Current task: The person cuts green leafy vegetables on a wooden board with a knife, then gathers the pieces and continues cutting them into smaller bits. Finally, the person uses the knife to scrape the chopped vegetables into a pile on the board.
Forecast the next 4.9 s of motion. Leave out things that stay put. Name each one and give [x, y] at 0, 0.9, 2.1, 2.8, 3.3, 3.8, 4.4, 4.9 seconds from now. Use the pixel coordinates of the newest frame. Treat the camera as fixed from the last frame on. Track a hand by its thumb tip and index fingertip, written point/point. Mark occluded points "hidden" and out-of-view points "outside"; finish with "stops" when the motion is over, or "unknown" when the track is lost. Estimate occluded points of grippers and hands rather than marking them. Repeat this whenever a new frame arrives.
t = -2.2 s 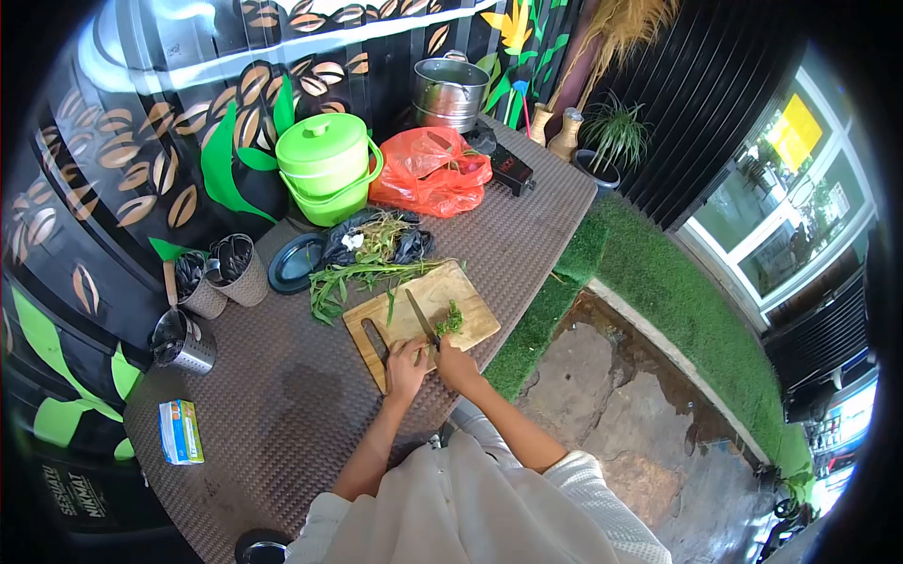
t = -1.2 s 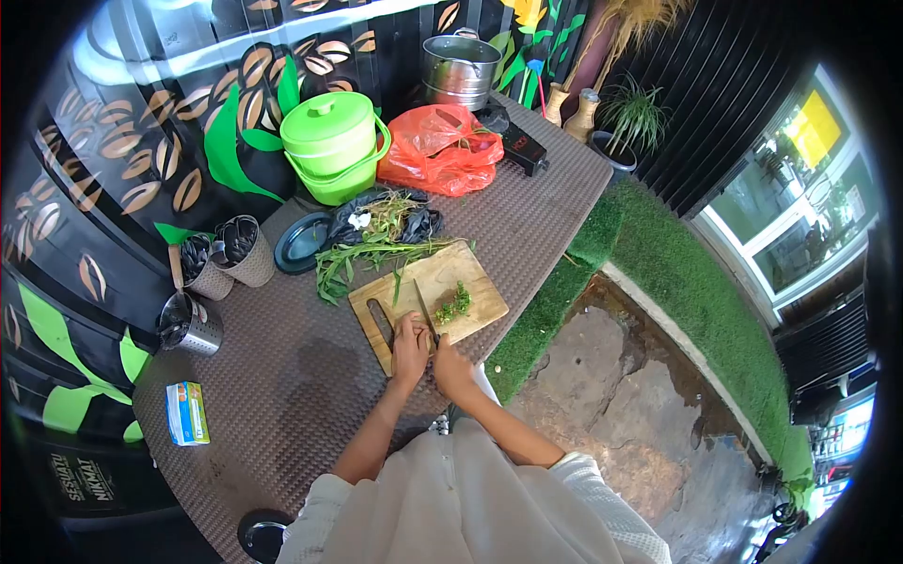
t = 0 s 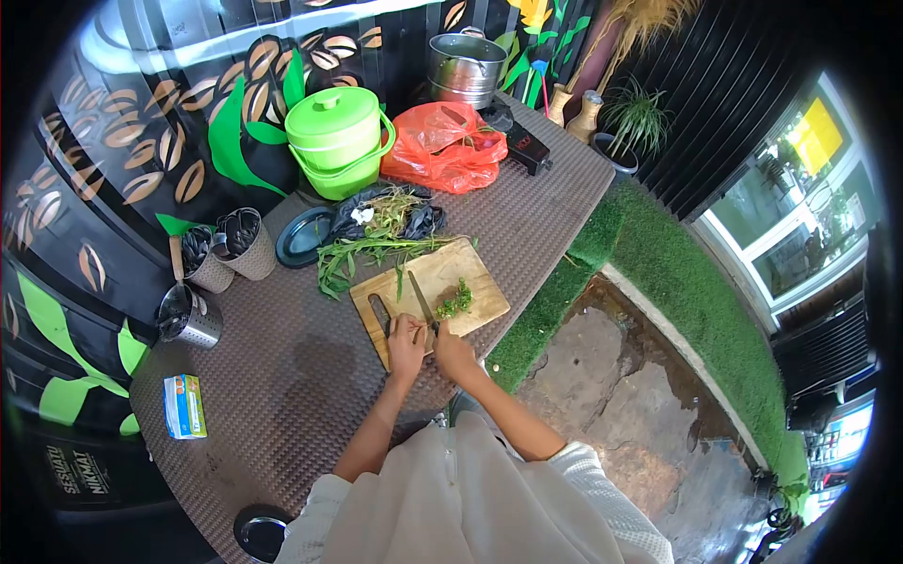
kitchen knife with black handle: [425, 306] [423, 305] [428, 305] [446, 295] [435, 318] [440, 306] stops
green vegetable stem with leaf: [399, 281] [399, 281] [399, 281] [399, 281] [399, 272] [401, 267] [398, 294] [377, 302]
left hand: [422, 323]/[417, 319] [420, 324]/[418, 323] [430, 325]/[429, 320] [434, 315]/[431, 310] [399, 278]/[395, 274] [396, 277]/[392, 272] [386, 296]/[382, 291] [413, 304]/[413, 297]
right hand: [438, 338]/[446, 324] [434, 339]/[443, 325] [445, 335]/[452, 323] [457, 330]/[468, 326] [446, 351]/[458, 346] [450, 338]/[461, 337] stops

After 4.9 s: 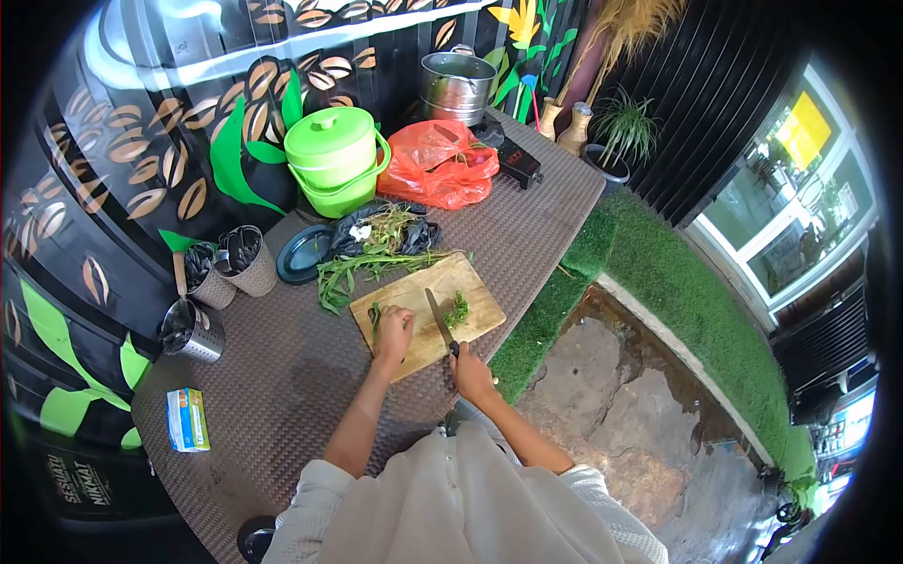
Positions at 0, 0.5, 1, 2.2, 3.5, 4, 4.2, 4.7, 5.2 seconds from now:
left hand: [411, 317]/[411, 310] [427, 333]/[428, 326] stops
right hand: [452, 353]/[463, 350] [452, 348]/[463, 343] [456, 350]/[458, 339] [454, 352]/[457, 341] [447, 341]/[454, 332] [452, 343]/[456, 334] [445, 355]/[452, 344] stops

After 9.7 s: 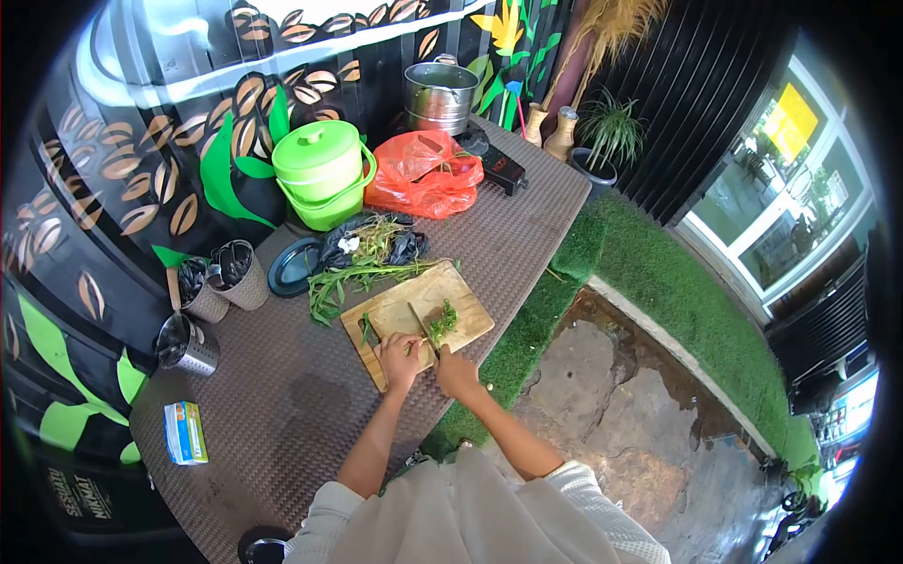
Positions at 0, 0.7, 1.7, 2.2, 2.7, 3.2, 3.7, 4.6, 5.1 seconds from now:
right hand: [436, 357]/[445, 352] [430, 358]/[440, 352] [435, 366]/[445, 360] [430, 362]/[440, 358] [427, 360]/[438, 357] [426, 352]/[435, 345] [427, 354]/[437, 346] [423, 356]/[434, 350] [418, 351]/[431, 346]

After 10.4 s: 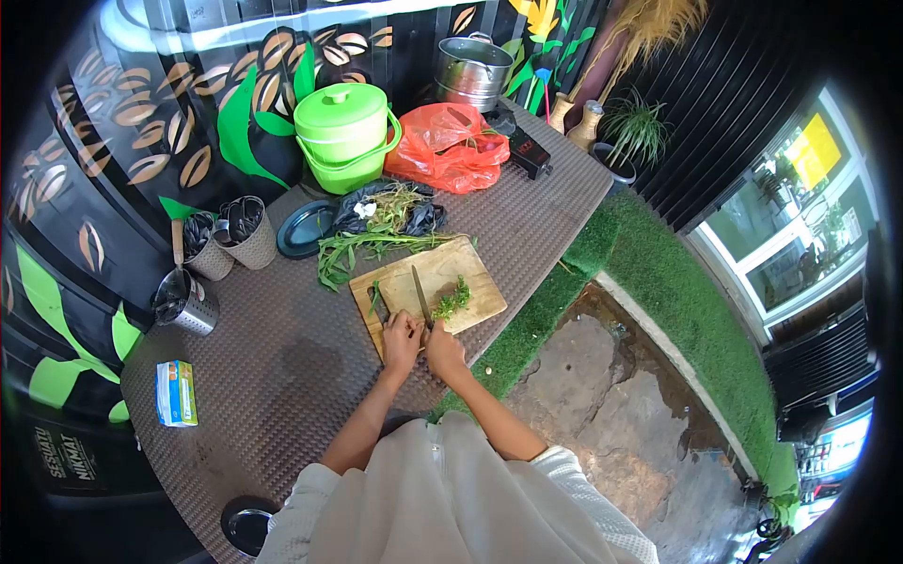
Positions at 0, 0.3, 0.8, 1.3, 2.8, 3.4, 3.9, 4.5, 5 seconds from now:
green vegetable stem with leaf: [375, 296] [376, 297] [376, 295] [378, 285] [420, 318] stops
left hand: [418, 320]/[410, 324] [420, 321]/[409, 325] [417, 313]/[415, 311] [383, 280]/[380, 273] [423, 312]/[424, 310] stops
right hand: [427, 333]/[441, 327] [424, 330]/[439, 329] [436, 328]/[448, 330] [445, 327]/[458, 326] [434, 325]/[443, 317] [427, 325]/[439, 316] stops

